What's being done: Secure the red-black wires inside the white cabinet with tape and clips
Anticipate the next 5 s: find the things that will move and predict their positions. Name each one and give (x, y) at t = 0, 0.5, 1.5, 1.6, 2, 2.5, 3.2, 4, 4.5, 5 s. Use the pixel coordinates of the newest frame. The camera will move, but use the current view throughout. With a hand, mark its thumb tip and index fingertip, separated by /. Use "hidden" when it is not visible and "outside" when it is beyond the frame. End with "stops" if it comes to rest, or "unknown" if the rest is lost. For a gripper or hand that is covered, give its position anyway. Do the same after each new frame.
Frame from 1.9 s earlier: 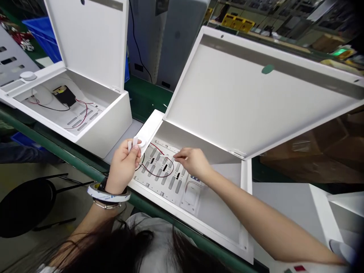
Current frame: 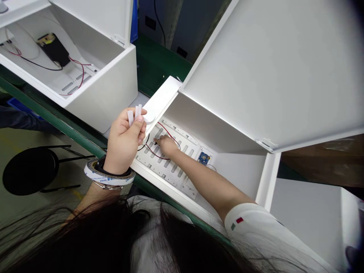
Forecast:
bunch of white tape strips: (135, 114) (135, 114) (140, 117) (144, 120) (146, 129) (147, 130) (124, 117) (127, 117) (129, 117) (130, 118)
white tape strip: hidden hidden hidden hidden (157, 125) (162, 133) (159, 144) hidden hidden hidden
left hand: (145, 116)/(147, 114) (145, 116)/(147, 114) (151, 118)/(153, 117) (153, 119)/(156, 119) (165, 132)/(161, 132) (161, 133)/(164, 133) (138, 109)/(147, 112) (144, 111)/(148, 115) (147, 114)/(150, 116) (147, 114)/(150, 117)
right hand: (162, 144)/(154, 139) (165, 146)/(157, 141) (166, 149)/(163, 147) (168, 150)/(166, 151) (167, 127)/(161, 123) (168, 137)/(166, 135) (163, 145)/(159, 144) (161, 147)/(156, 145) (157, 145)/(157, 146) (156, 145)/(152, 141)

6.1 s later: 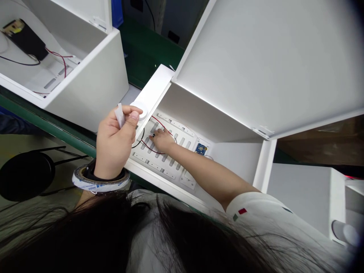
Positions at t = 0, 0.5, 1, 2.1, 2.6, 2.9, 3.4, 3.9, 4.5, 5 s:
bunch of white tape strips: (119, 115) (122, 116) (121, 116) (122, 115) (121, 115) (123, 106) (163, 138) (167, 140) (141, 120) (141, 122)
white tape strip: hidden hidden hidden hidden hidden hidden (183, 138) (181, 145) (164, 140) hidden
left hand: (139, 111)/(142, 113) (140, 112)/(143, 114) (141, 112)/(144, 114) (141, 112)/(144, 114) (139, 110)/(143, 114) (128, 104)/(137, 108) (181, 140)/(167, 157) (177, 143)/(170, 153) (148, 122)/(155, 119) (150, 122)/(156, 121)
right hand: (153, 140)/(150, 138) (161, 144)/(157, 141) (169, 145)/(161, 141) unknown

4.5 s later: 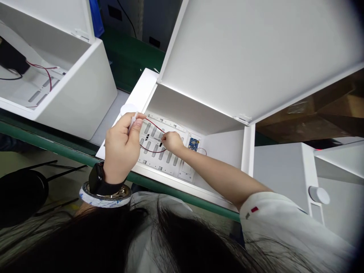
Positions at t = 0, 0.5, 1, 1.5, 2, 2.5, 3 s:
bunch of white tape strips: (134, 120) (134, 122) (134, 122) (135, 121) (133, 121) (126, 112) (161, 137)
left hand: (140, 121)/(146, 118) (141, 121)/(147, 119) (142, 121)/(146, 120) (142, 121)/(146, 119) (141, 121)/(145, 119) (132, 112)/(142, 116) (169, 137)/(162, 152)
right hand: (165, 141)/(162, 142) (165, 143)/(162, 142) (165, 144)/(161, 144) (159, 144)/(159, 142) (169, 149)/(167, 146) (169, 149)/(170, 147) (171, 136)/(163, 130)

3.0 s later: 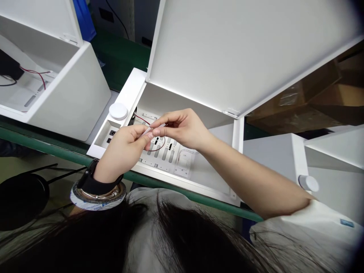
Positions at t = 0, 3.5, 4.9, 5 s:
bunch of white tape strips: (147, 132) hidden (147, 130) (155, 132)
right hand: (154, 130)/(150, 126) (166, 140)/(164, 138) (162, 126)/(167, 129) (167, 124)/(165, 123)

